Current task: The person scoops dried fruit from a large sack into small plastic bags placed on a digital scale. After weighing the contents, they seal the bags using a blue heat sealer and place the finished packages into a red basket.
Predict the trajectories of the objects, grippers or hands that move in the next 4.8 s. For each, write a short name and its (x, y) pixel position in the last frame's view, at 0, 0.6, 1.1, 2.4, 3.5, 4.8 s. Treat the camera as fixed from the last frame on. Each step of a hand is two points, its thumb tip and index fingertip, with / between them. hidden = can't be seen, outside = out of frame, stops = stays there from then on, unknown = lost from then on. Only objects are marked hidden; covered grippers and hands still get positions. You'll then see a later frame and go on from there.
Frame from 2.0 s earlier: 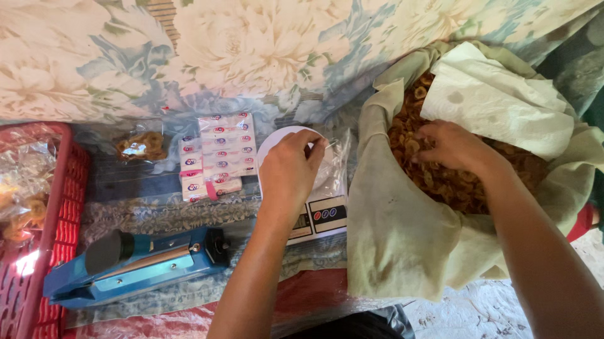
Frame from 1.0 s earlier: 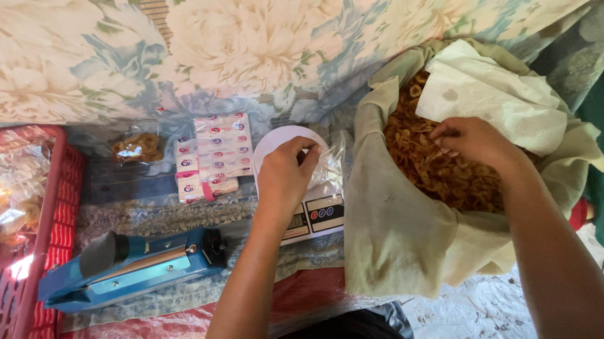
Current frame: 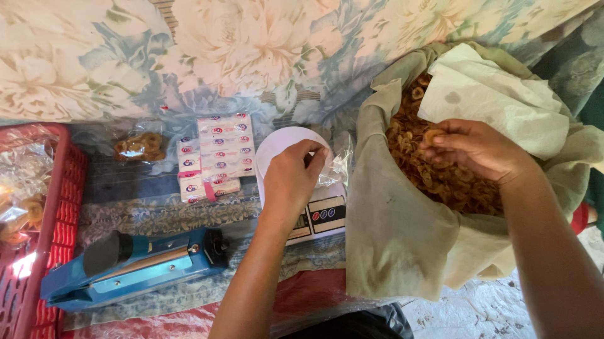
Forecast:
small clear plastic bag: (334, 166) (332, 161) (324, 138) (331, 150) (334, 155) (330, 160)
dried banana chips: (433, 137) (380, 138) (323, 138) hidden hidden hidden
left hand: (323, 152)/(321, 152) (328, 149)/(324, 146) (304, 126)/(301, 123) (320, 131)/(314, 131) (321, 133)/(319, 132) (314, 139)/(314, 140)
right hand: (436, 136)/(426, 137) (344, 164)/(342, 150) (349, 144)/(349, 138) (429, 152)/(428, 146) (347, 146)/(343, 138) (433, 128)/(424, 115)

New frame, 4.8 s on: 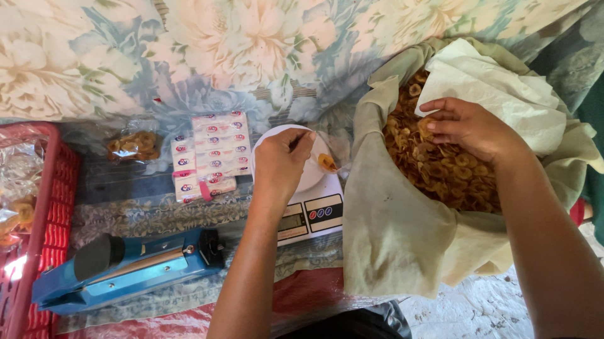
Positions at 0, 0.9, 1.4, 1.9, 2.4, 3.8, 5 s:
small clear plastic bag: (327, 155) (313, 159) (319, 157) (317, 154) (322, 154) stops
dried banana chips: (427, 128) (309, 155) hidden hidden hidden hidden hidden
right hand: (429, 123)/(420, 111) (321, 163)/(317, 147) (326, 153)/(322, 145) (410, 118)/(407, 111) (407, 140)/(408, 137) (442, 156)/(432, 138) (449, 145)/(445, 141)

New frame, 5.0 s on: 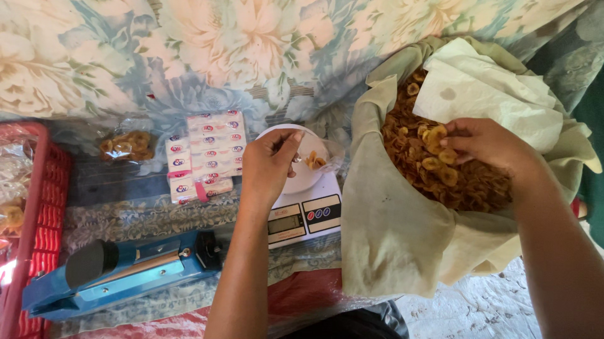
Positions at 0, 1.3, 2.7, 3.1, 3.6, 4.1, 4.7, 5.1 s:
small clear plastic bag: (316, 156) (299, 160) (312, 161) (307, 163) (300, 157) (303, 160) (307, 161) (308, 163)
dried banana chips: (437, 140) (302, 160) hidden hidden hidden hidden hidden hidden
dried banana chips: hidden hidden (437, 166) (302, 152) hidden hidden hidden hidden
left hand: (298, 135)/(302, 137) (289, 134)/(293, 135) (296, 137)/(292, 140) (297, 135)/(298, 136) (290, 134)/(292, 135) (287, 132)/(288, 135) (292, 138)/(293, 142) (291, 138)/(291, 142)
right hand: (443, 143)/(440, 139) (299, 153)/(302, 143) (437, 170)/(443, 160) (304, 158)/(309, 146) (304, 161)/(305, 146) (443, 142)/(437, 135) (429, 138)/(435, 130) (441, 134)/(442, 128)

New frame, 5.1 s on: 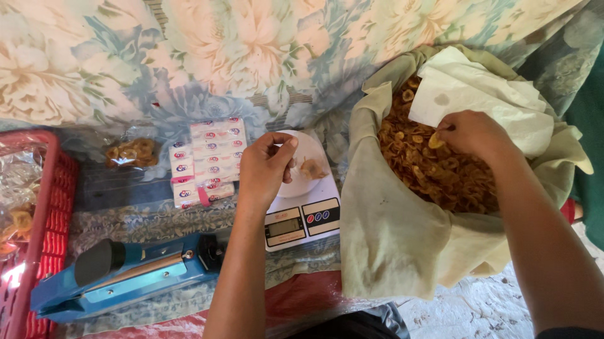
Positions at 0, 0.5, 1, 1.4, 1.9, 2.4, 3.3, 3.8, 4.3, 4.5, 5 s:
small clear plastic bag: (311, 165) (312, 166) (307, 163) (306, 162) (296, 168) (302, 162) (304, 163) (309, 164) (302, 159) (298, 159) (300, 164)
dried banana chips: (436, 140) (309, 154) (321, 144) hidden hidden hidden hidden hidden hidden hidden hidden
dried banana chips: hidden hidden hidden hidden hidden hidden (443, 150) (327, 131) (298, 154) hidden hidden
left hand: (293, 140)/(294, 144) (299, 142)/(299, 145) (290, 144)/(293, 148) (291, 146)/(293, 150) (281, 145)/(285, 148) (284, 140)/(289, 145) (288, 138)/(292, 143) (292, 137)/(298, 141) (288, 140)/(292, 144) (277, 137)/(281, 138) (281, 141)/(286, 144)
right hand: (441, 137)/(442, 131) (319, 155)/(321, 147) (334, 146)/(335, 140) (326, 157)/(327, 156) (294, 160)/(301, 157) (336, 128)/(330, 121) (454, 151)/(449, 142) (336, 138)/(332, 130) (311, 153)/(307, 149) (322, 147)/(311, 136) (457, 146)/(445, 137)

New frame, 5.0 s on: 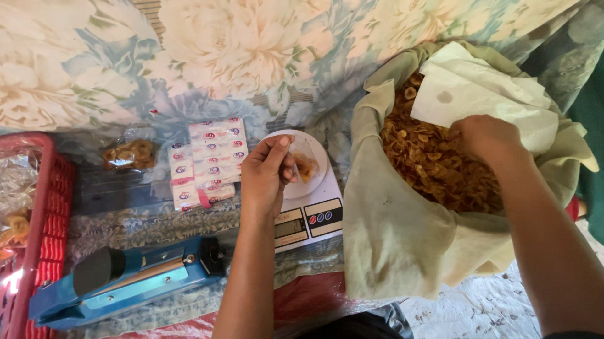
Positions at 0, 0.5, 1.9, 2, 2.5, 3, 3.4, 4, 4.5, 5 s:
small clear plastic bag: (303, 164) (304, 164) (305, 161) (307, 161) (305, 162) (299, 165) (279, 158) (312, 140) (281, 149) (293, 151)
dried banana chips: hidden hidden (313, 134) (310, 137) (307, 150) hidden hidden hidden hidden hidden
left hand: (283, 140)/(289, 143) (284, 141)/(291, 143) (290, 135)/(297, 138) (292, 136)/(298, 140) (295, 138)/(300, 143) (281, 140)/(281, 139) (270, 138)/(278, 142) (312, 179)/(278, 131) (293, 157)/(279, 135) (272, 149)/(281, 140)
right hand: (463, 144)/(450, 135) (478, 155)/(467, 136) (314, 140)/(315, 129) (315, 145)/(317, 132) (318, 158)/(320, 149) (319, 185)/(315, 152) (310, 190)/(305, 148) (331, 126)/(322, 132) (312, 152)/(308, 145) (313, 148)/(312, 137)

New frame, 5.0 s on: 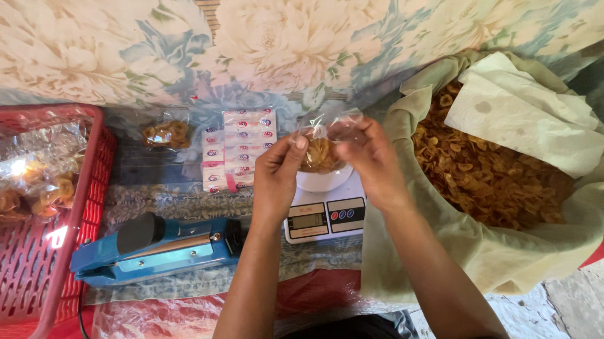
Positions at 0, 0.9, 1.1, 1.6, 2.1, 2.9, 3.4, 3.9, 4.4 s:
small clear plastic bag: (323, 146) (326, 151) (330, 147) (322, 143) (338, 133) (318, 152) (325, 151) (315, 146) (323, 153)
left hand: (303, 142)/(312, 134) (314, 158)/(315, 142) (323, 164)/(320, 142) (328, 164)/(318, 134) (315, 162)/(312, 139) (328, 171)/(315, 130) (320, 165)/(309, 139) (315, 160)/(309, 135) (313, 155)/(312, 141)
right hand: (343, 145)/(344, 134) (345, 136)/(337, 136) (347, 132)/(338, 130) (342, 139)/(339, 134) (357, 133)/(353, 122) (331, 141)/(323, 129) (336, 143)/(333, 138) (335, 141)/(333, 134) (336, 151)/(335, 141)

